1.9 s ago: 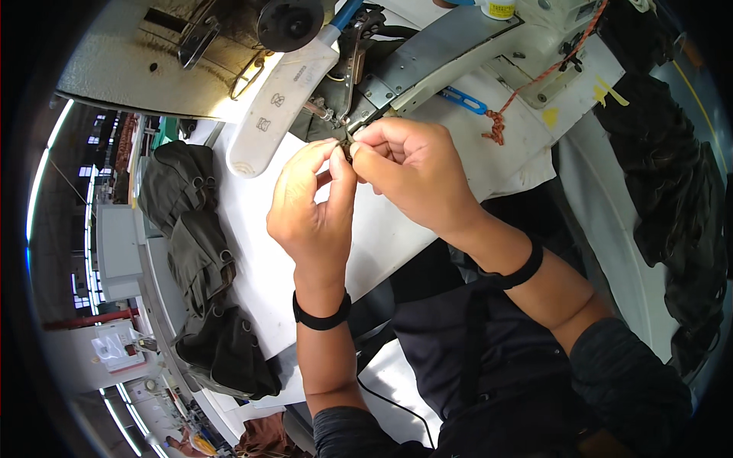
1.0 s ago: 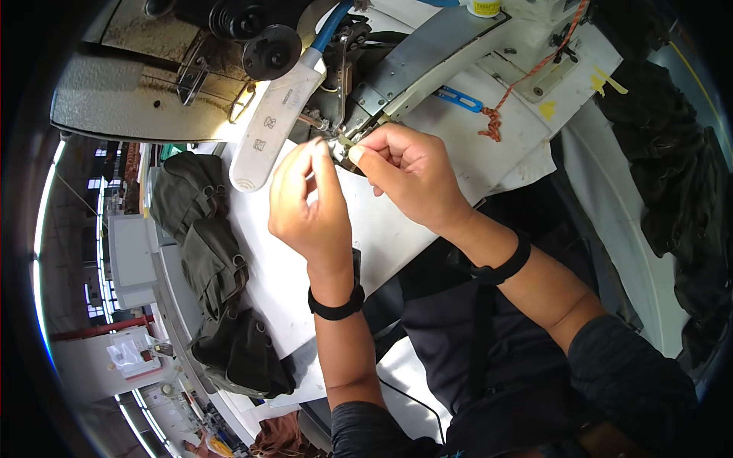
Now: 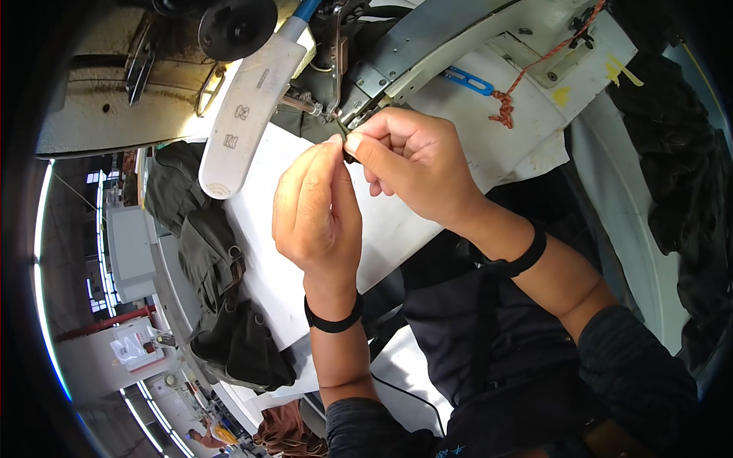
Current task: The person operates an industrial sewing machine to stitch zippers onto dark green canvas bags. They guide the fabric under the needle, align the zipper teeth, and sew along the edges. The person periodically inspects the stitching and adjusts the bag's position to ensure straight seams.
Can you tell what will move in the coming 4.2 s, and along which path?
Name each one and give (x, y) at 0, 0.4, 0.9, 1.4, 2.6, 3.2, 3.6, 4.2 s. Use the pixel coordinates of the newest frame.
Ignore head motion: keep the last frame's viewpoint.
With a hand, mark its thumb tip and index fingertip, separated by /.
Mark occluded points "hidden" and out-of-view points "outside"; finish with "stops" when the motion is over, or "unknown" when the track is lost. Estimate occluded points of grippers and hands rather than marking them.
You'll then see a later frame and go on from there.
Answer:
dark green canvas bag with zipper and handles: (309, 119) (306, 123) (318, 123) (325, 123) (333, 109) (308, 116) (313, 114) (298, 120)
left hand: (334, 156)/(334, 141) (335, 159)/(335, 142) (355, 162)/(342, 141) (358, 154)/(343, 142) (334, 142)/(328, 129) (325, 142)/(324, 130) stops
right hand: (351, 144)/(352, 154) (355, 143)/(349, 155) (378, 137)/(354, 152) (358, 135)/(357, 148) (344, 124)/(348, 144) (335, 95)/(344, 109) (335, 94)/(345, 107) (330, 93)/(339, 109)

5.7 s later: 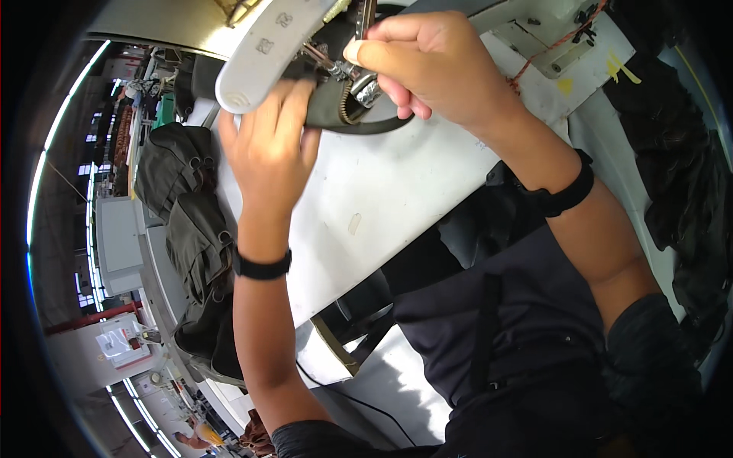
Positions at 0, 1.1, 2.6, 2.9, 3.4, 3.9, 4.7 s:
dark green canvas bag with zipper and handles: (324, 105) (258, 156) (383, 239) (370, 232) (349, 208) (369, 195) (352, 231)
left hand: (307, 121)/(308, 86) (233, 229)/(211, 198) (337, 98)/(340, 95) (323, 84)/(328, 74) (310, 67)/(318, 61) (303, 68)/(311, 59) (438, 235)/(441, 233)
right hand: (355, 53)/(359, 72) (424, 114)/(394, 87) (399, 144)/(443, 170) (391, 136)/(418, 164) (383, 117)/(404, 143) (410, 119)/(404, 135) (446, 185)/(443, 209)

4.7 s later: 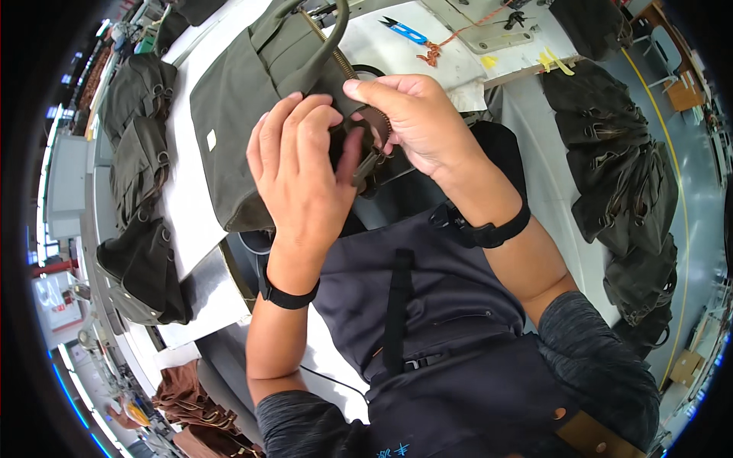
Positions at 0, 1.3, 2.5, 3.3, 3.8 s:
dark green canvas bag with zipper and handles: (269, 114) (272, 82) (282, 67) (266, 59) (259, 63)
left hand: (340, 134)/(338, 115) (341, 137)/(354, 102) (338, 122)/(310, 77) (327, 84)/(307, 43) (318, 73)/(305, 35)
right hand: (350, 83)/(347, 109) (343, 108)/(346, 136) (343, 105)/(360, 144) (327, 63)/(341, 95) (322, 54)/(330, 83)

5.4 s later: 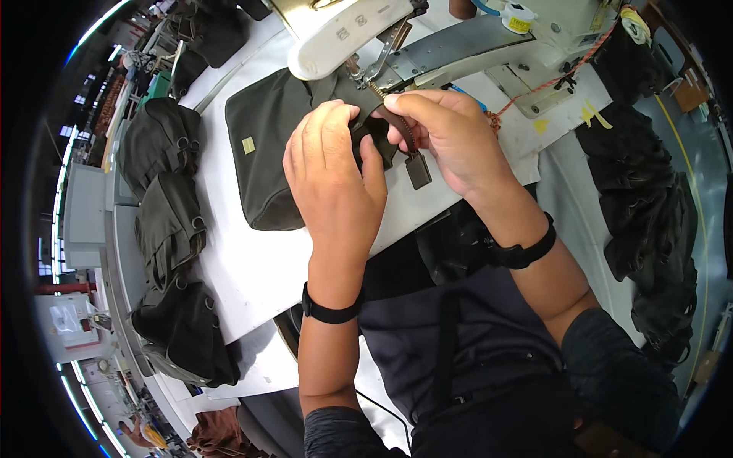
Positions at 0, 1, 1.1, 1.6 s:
dark green canvas bag with zipper and handles: (292, 137) (280, 130) (271, 133) (269, 137)
left hand: (368, 139)/(350, 109) (352, 118)/(358, 101) (349, 111)/(352, 96) (349, 106)/(353, 94)
right hand: (393, 96)/(379, 118) (378, 95)/(370, 111) (375, 95)/(371, 115) (381, 70)/(377, 87)

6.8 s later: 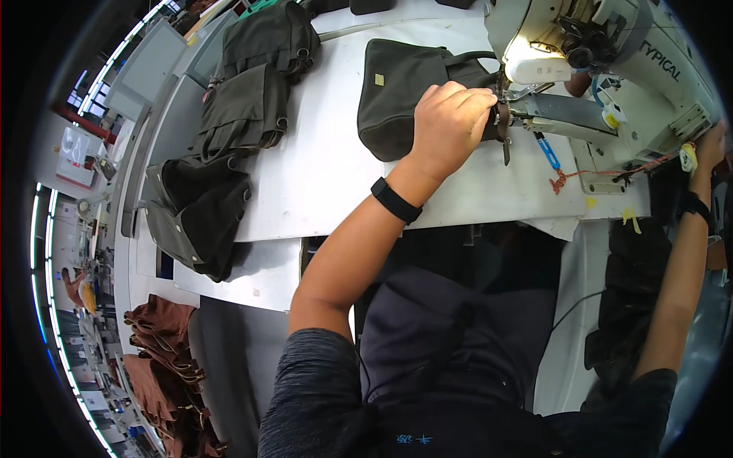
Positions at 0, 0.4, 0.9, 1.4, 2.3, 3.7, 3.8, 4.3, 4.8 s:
dark green canvas bag with zipper and handles: (407, 97) (434, 122) (429, 123) (429, 124) (455, 193) (467, 203) (469, 198) (469, 198) (464, 192)
left hand: (486, 108)/(490, 101) (462, 76)/(472, 73) (475, 85)/(480, 87) (479, 81)/(465, 90) (474, 119)/(457, 128) (478, 129)/(475, 117) (483, 132)/(478, 118) (487, 133)/(476, 115) (479, 117)/(469, 113)

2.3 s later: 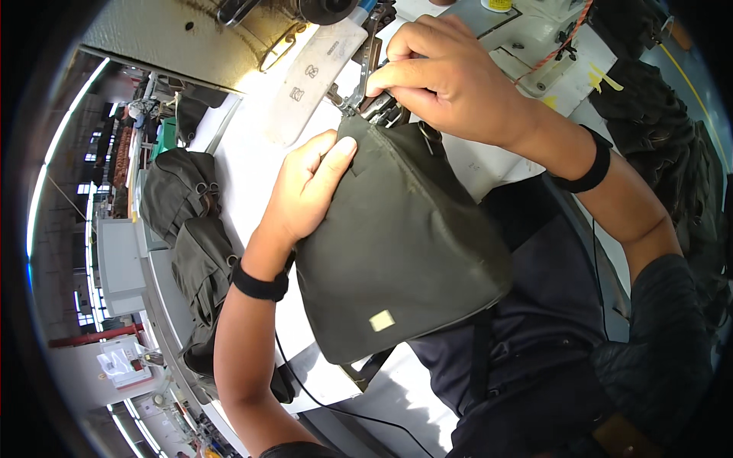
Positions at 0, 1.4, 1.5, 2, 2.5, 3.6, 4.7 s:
dark green canvas bag with zipper and handles: (389, 240) (408, 242) (406, 236) (403, 240) (397, 233) (413, 213) (400, 211)
left hand: (352, 145)/(349, 163) (361, 157)/(355, 137) (367, 157)/(358, 137) (372, 154)/(355, 134) (355, 137)/(348, 137) (366, 144)/(346, 106) (361, 123)/(337, 92)
right hand: (396, 89)/(383, 96) (395, 157)/(367, 151) (397, 156)/(369, 150) (400, 148)/(374, 146) (394, 138)/(389, 127) (391, 106)/(378, 87) (375, 94)/(390, 95)

